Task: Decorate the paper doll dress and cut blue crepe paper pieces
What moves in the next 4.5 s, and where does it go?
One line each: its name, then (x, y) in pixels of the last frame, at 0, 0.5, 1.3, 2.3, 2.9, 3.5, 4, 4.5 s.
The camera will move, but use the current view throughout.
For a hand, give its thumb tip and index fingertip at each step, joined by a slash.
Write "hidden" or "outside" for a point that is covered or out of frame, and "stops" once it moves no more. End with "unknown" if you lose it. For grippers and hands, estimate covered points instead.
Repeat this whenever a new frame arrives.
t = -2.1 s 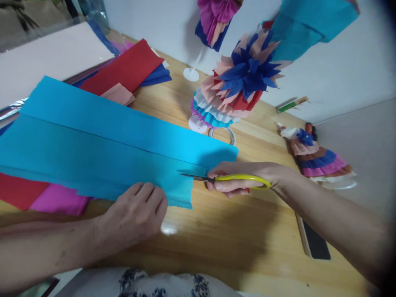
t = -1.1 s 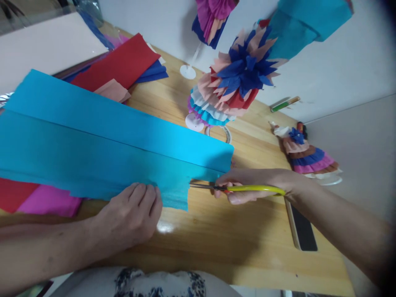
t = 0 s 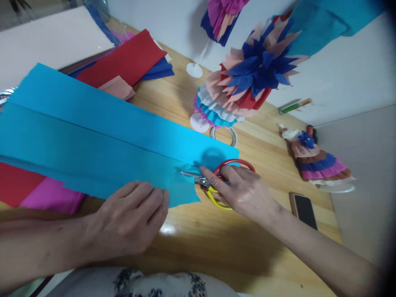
scissors with yellow and red handles: (207, 183) (213, 183) (196, 203) (271, 194) (305, 197) (365, 210) (349, 206) (295, 200)
turquoise blue crepe paper sheet: (106, 139) (108, 140) (107, 137) (106, 142) (117, 148) (121, 139) stops
left hand: (158, 204)/(167, 196) (157, 205)/(157, 206) (159, 194)/(163, 199) (167, 191)/(157, 194) (212, 217)/(191, 231) (275, 172)/(271, 172) (276, 179)/(269, 186) (257, 152)/(241, 204)
right hand: (214, 180)/(202, 169) (217, 185)/(210, 170) (209, 195)/(192, 185) (264, 198)/(270, 177) (281, 193)/(305, 177) (322, 198)/(356, 184) (309, 197)/(342, 183) (269, 195)/(286, 179)

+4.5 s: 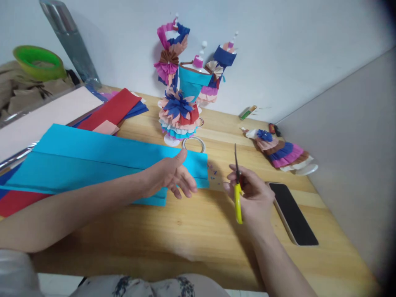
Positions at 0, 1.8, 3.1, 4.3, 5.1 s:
scissors with yellow and red handles: (238, 181) hidden (181, 189) (178, 189) (171, 188)
turquoise blue crepe paper sheet: (105, 163) (103, 165) (101, 161) (100, 161) (97, 161)
left hand: (190, 151)/(190, 188) (148, 205)/(144, 215) (143, 200)/(146, 207) (144, 206)/(147, 208) (140, 210)/(143, 216)

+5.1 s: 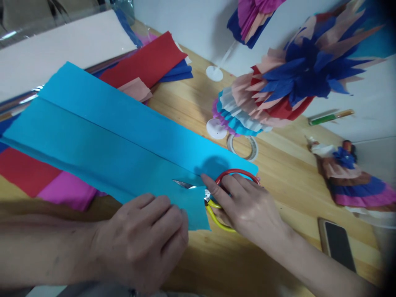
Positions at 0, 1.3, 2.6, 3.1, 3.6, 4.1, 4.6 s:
scissors with yellow and red handles: (209, 196) (207, 188) (203, 179) (202, 178) (202, 178) (189, 175) (189, 176)
turquoise blue crepe paper sheet: (124, 144) (127, 150) (127, 152) (127, 154) (128, 156) (129, 158) (129, 160)
left hand: (176, 233)/(174, 235) (180, 235)/(180, 232) (186, 245)/(182, 237) (178, 232)/(182, 233) (183, 239)/(182, 231) (184, 238)/(181, 238) (185, 242)/(185, 235)
right hand: (214, 193)/(204, 178) (212, 188)/(199, 178) (209, 185)/(191, 172) (209, 184)/(189, 171) (203, 184)/(190, 176) (188, 183)/(177, 167) (189, 185)/(177, 172)

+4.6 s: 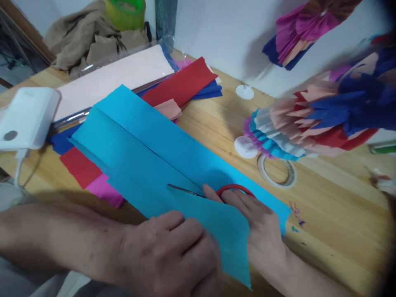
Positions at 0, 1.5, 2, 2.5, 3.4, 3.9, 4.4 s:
scissors with yellow and red handles: (218, 193) hidden (199, 192) (205, 195) (298, 236) outside outside
turquoise blue crepe paper sheet: (162, 168) (161, 169) (160, 169) (156, 165) (164, 168) (175, 194) (280, 178)
left hand: (216, 262)/(213, 255) (220, 261)/(210, 250) (218, 261)/(210, 253) (214, 262)/(201, 265) (175, 139)/(174, 135) (167, 150)/(159, 150) unknown

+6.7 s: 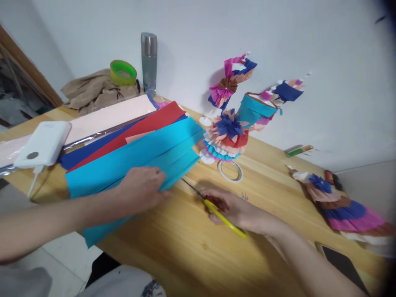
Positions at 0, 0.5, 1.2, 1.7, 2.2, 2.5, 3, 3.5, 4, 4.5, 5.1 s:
scissors with yellow and red handles: hidden (202, 202) (184, 207) (192, 206) (202, 205) (203, 199) (187, 172) (187, 171) (186, 171) (180, 166) (179, 157)
left hand: (165, 189)/(157, 184) (158, 195)/(161, 204) (162, 195)/(162, 204) (154, 196)/(158, 204) (157, 188)/(159, 192) (154, 174)/(150, 180) (143, 158)/(135, 158) (151, 161)/(141, 158) (155, 160)/(151, 159) (149, 153)/(146, 151) (148, 158)/(141, 154)

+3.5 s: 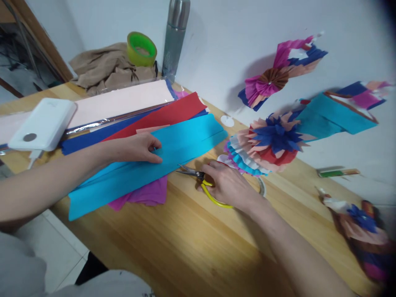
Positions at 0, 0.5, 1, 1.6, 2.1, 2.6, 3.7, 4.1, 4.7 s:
scissors with yellow and red handles: (200, 177) (199, 177) (194, 169) (194, 160) (192, 163) (191, 163) (186, 166) stops
left hand: (162, 161)/(151, 155) (167, 161)/(162, 158) (160, 151)/(158, 148) (159, 158)/(152, 151) (160, 164)/(150, 157) (160, 165)/(148, 156) (160, 167)/(145, 157) (151, 164)/(142, 157) (151, 167)/(141, 158)
right hand: (198, 184)/(200, 177) (198, 186)/(200, 179) (194, 173)/(192, 168) (197, 165)/(187, 163) (196, 167)/(188, 167) (194, 164)/(187, 167) (190, 168)/(185, 170) (192, 168)/(185, 169) (188, 169)/(189, 173)

